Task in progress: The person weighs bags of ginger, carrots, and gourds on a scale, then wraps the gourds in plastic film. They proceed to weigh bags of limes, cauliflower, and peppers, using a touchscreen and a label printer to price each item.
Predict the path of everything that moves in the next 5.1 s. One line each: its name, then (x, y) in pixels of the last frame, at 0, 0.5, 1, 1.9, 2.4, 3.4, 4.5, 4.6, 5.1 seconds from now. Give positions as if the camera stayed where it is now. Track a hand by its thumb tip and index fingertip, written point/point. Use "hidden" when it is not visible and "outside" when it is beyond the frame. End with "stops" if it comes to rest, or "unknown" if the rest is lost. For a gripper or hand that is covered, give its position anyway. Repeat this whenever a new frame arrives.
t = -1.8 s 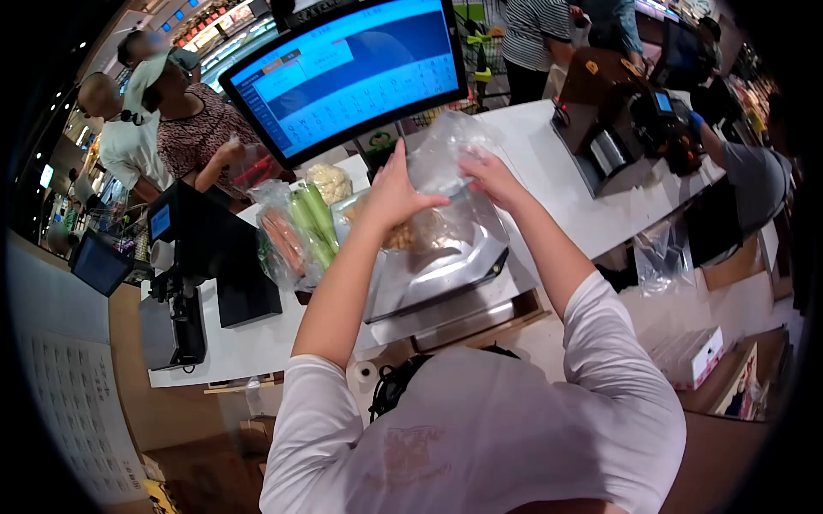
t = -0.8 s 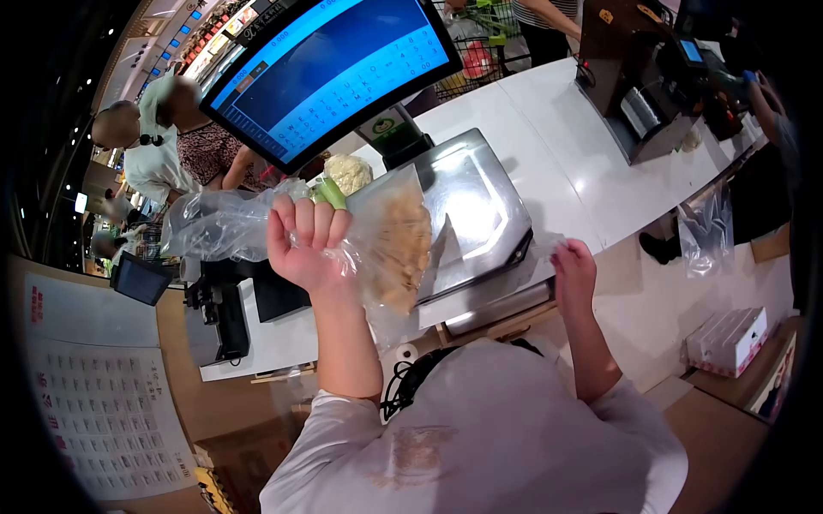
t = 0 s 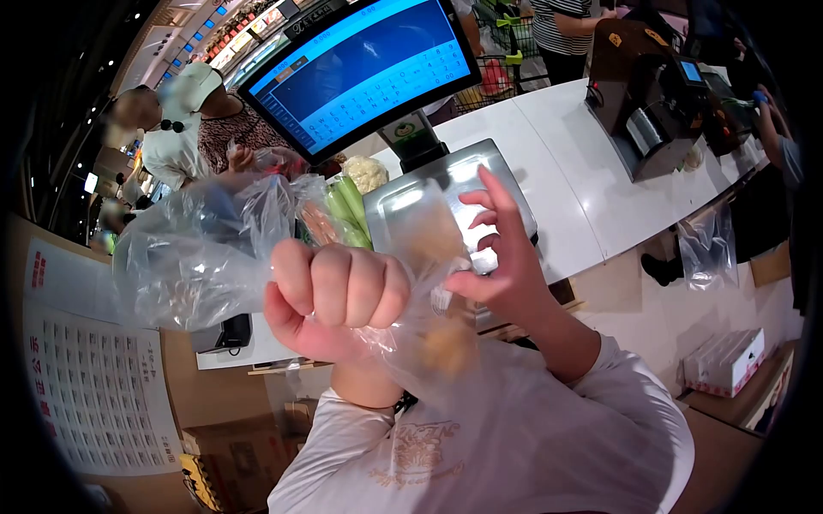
clear bag of ginger: (428, 276) (400, 318) (288, 325) (230, 266) (492, 148) (468, 143) hidden hidden hidden
clear bag of carrots: (318, 224) (318, 224) (318, 224) (318, 224) (318, 227) (333, 237) (452, 225) stops
white price label: (446, 285) (430, 304) hidden hidden hidden hidden hidden hidden hidden
left hand: (259, 282)/(301, 306) (362, 286)/(356, 265) (225, 287)/(227, 290) (210, 280)/(207, 280) (324, 239)/(312, 243) (334, 266)/(337, 254) (330, 132)/(303, 122) (330, 117)/(305, 108) (435, 161)/(411, 158)
right hand: (445, 284)/(475, 179) (402, 283)/(373, 222) (254, 306)/(257, 300) (236, 300)/(234, 298) (489, 124)/(486, 115) (408, 213)/(414, 216) (545, 213)/(554, 200) (551, 212)/(556, 202) (503, 163)/(521, 161)

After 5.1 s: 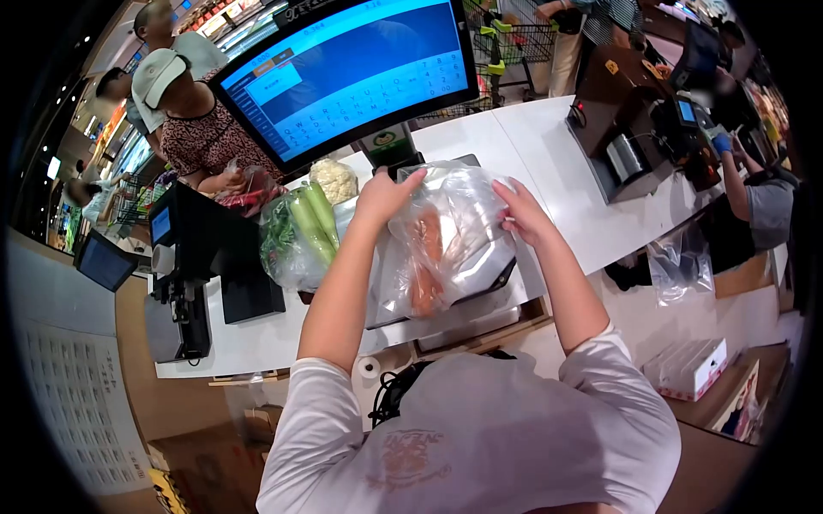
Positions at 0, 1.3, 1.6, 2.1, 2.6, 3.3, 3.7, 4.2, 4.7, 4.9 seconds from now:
clear bag of carrots: (435, 247) (400, 259) (398, 256) (370, 305) (322, 376) (203, 322) (209, 322) (364, 249) (525, 173) (489, 165)
white price label: hidden (530, 277) (458, 264) hidden hidden hidden hidden hidden hidden hidden
left hand: (421, 178)/(392, 172) (277, 189)/(301, 211) (263, 211)/(299, 239) (237, 267)/(269, 304) (250, 312)/(250, 316) (163, 305)/(168, 307) (162, 291)/(163, 295) (291, 229)/(277, 224) (316, 213)/(296, 221) (292, 225)/(280, 226)
right hand: (493, 187)/(507, 183) (537, 279)/(541, 277) (467, 267)/(471, 252) (380, 298)/(372, 255) (275, 332)/(251, 315) (200, 315)/(206, 316) (214, 323)/(215, 320) (441, 198)/(443, 221) (536, 178)/(537, 171) (523, 230)/(540, 216)

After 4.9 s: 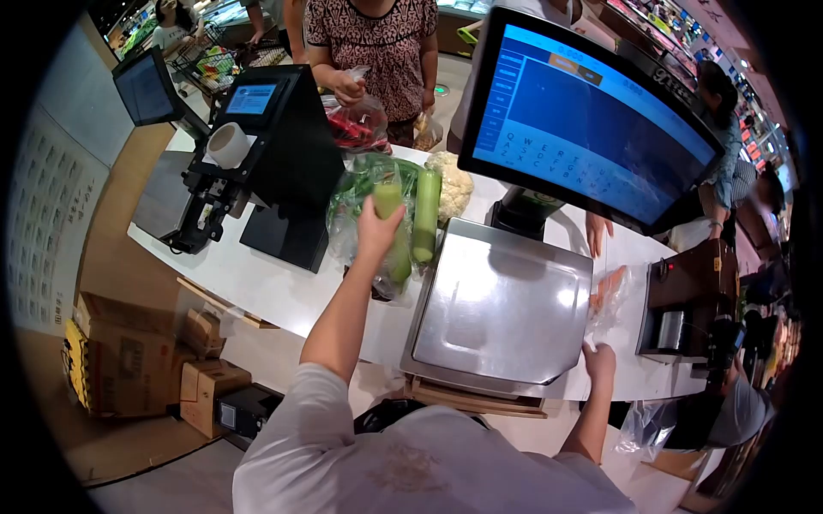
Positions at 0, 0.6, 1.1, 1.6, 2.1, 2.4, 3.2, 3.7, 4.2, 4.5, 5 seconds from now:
long pale green gourd: (391, 221) (338, 341) (367, 339) (507, 316) (494, 313) (484, 308) (501, 317) stops
long pale green gourd: (426, 213) (429, 194) (439, 270) (534, 325) stops
wooden drawer: (473, 397) (473, 397) (473, 397) (473, 397) (473, 397) (483, 403) (475, 418) stops
roll of plastic bags: hidden hidden hidden hidden hidden (481, 396) (460, 419) stops
left hand: (402, 209)/(383, 197) (304, 297)/(331, 302) (359, 307)/(367, 299) (533, 292)/(514, 267) (517, 307)/(501, 280) (509, 319)/(491, 290) (506, 331)/(508, 308) (462, 452)/(469, 457) (525, 287)/(538, 270) (551, 177)/(553, 158) (478, 456)/(487, 452)
right hand: (584, 347)/(600, 342) (413, 207)/(442, 194) (425, 260)/(467, 218) (530, 321)/(566, 297) (550, 408)/(549, 404) (509, 412)/(514, 410) (496, 414)/(520, 422) (487, 416)/(496, 436) (483, 415)/(495, 431) (484, 415)/(495, 432) (475, 412)/(487, 431)

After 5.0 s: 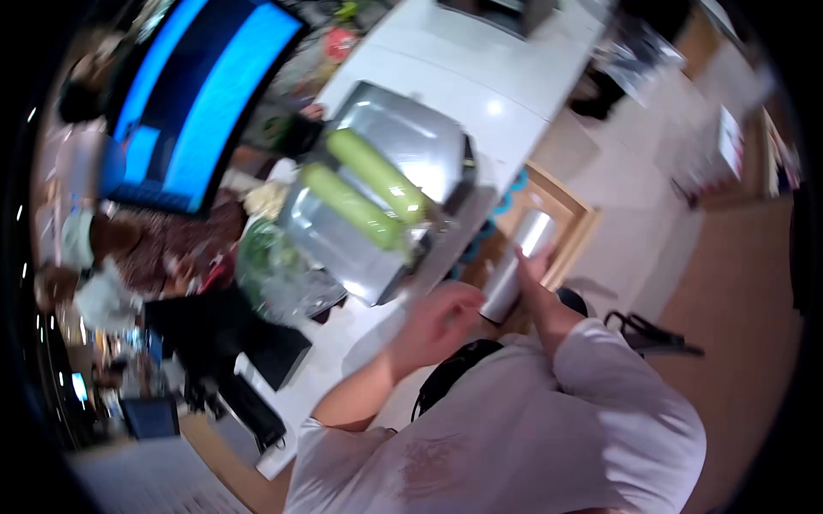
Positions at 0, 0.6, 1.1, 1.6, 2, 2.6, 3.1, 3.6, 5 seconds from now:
roll of plastic bags: (517, 265) (517, 260) (523, 259) (518, 253) (532, 254) (527, 262) (525, 259) (532, 260) (470, 265)
large clear plastic bag: hidden hidden hidden hidden hidden (578, 301) (562, 306) (552, 315) (604, 313)
left hand: (469, 307)/(472, 294) (512, 273)/(499, 254) (519, 276)/(505, 260) (515, 272)/(500, 255) (506, 276)/(517, 261) (509, 237)/(526, 243) (545, 271)/(526, 239) (540, 266)/(524, 238) (539, 237)/(585, 256)
right hand: (517, 249)/(550, 243) (531, 244)/(544, 245) (532, 244)/(545, 242) (522, 244)/(526, 244) (561, 240)/(542, 232) (624, 281)/(613, 269) (588, 327)/(591, 332) (584, 341)/(583, 343) (709, 233)/(711, 216)

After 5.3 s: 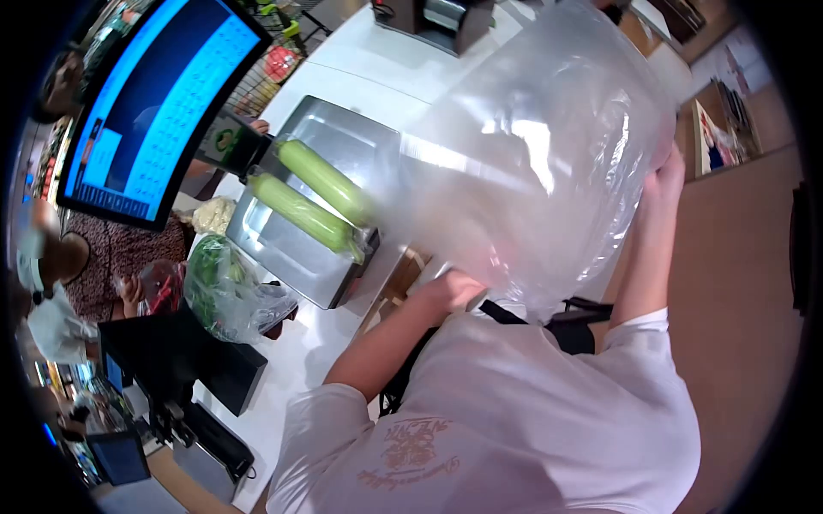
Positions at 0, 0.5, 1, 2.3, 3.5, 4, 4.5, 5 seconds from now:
long pale green gourd: (302, 213) (302, 213) (302, 213) (302, 213) (302, 213) (312, 217) (370, 343) (415, 394)
large clear plastic bag: (534, 173) (591, 149) (545, 137) outside (383, 468) (320, 407) (346, 444) (382, 423)
left hand: (482, 262)/(507, 254) (539, 195)/(538, 195) (521, 166)/(510, 191) outside (422, 439)/(430, 441) (344, 443)/(359, 448) (341, 464)/(339, 457) (353, 467)/(355, 453)
right hand: (663, 130)/(655, 117) (655, 145)/(652, 141) (515, 197)/(515, 178) (287, 484)/(292, 480) (407, 445)/(399, 447) (279, 248)/(249, 211) (387, 373)/(325, 399) (391, 431)/(393, 431)

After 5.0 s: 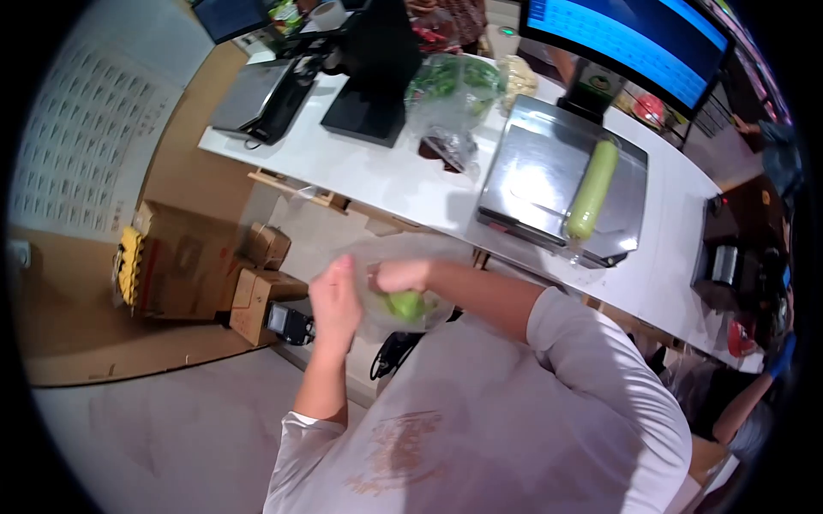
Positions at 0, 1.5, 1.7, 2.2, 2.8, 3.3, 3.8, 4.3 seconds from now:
long pale green gourd: (404, 303) hidden (403, 271) (445, 263) (491, 217) (477, 206) (491, 206) (485, 208)
long pale green gourd: (593, 189) hidden hidden (499, 236) (456, 155) (444, 147) (456, 134) (434, 123)
large clear plastic bag: (401, 283) (390, 268) (383, 246) (457, 240) (506, 196) (476, 181) (486, 171) (468, 163)
white price label: hidden hidden hidden hidden hidden (623, 276) (516, 231) hidden
left hand: (344, 260)/(355, 259) (331, 213)/(370, 216) (387, 255)/(370, 204) (396, 217)/(430, 204) (488, 152)/(474, 165) (344, 79)/(366, 140) (341, 100)/(385, 163) (318, 113)/(370, 176)
right hand: (367, 288)/(363, 289) (407, 263)/(417, 247) (404, 256)/(409, 256) (632, 236)/(633, 222) (616, 269)/(620, 267) (637, 285)/(634, 282) (514, 231)/(530, 206) (464, 273)/(510, 184)

